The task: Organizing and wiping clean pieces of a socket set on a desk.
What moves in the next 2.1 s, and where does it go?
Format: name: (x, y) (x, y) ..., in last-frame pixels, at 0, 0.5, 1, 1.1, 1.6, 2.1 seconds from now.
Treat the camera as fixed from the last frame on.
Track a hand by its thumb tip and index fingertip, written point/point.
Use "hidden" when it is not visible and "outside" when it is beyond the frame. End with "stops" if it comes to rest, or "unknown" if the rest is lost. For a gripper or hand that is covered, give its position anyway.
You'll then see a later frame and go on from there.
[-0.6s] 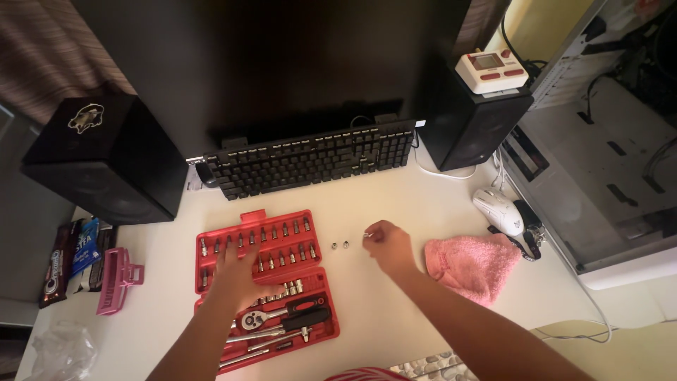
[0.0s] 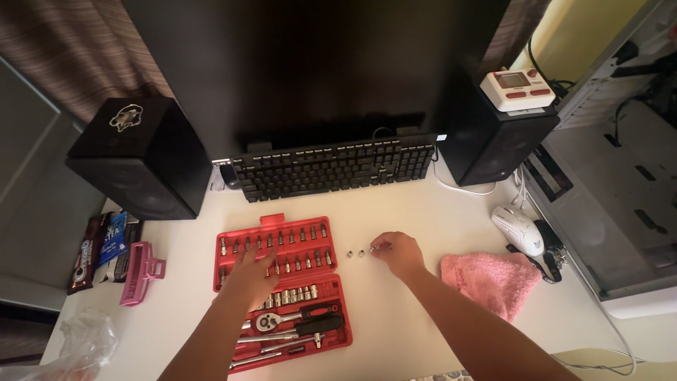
small chrome socket: (314, 291) (314, 291) (314, 291) (314, 291) (322, 288) (387, 245)
left hand: (278, 277)/(274, 248) (240, 271)/(237, 250) (237, 286)/(227, 270) (236, 283)/(227, 270) (260, 281)/(228, 263) (297, 306)/(253, 256)
right hand: (375, 254)/(376, 248) (359, 267)/(360, 257) (311, 288)/(326, 287) (313, 289)/(324, 289) (325, 293)/(332, 293) (384, 252)/(387, 250)

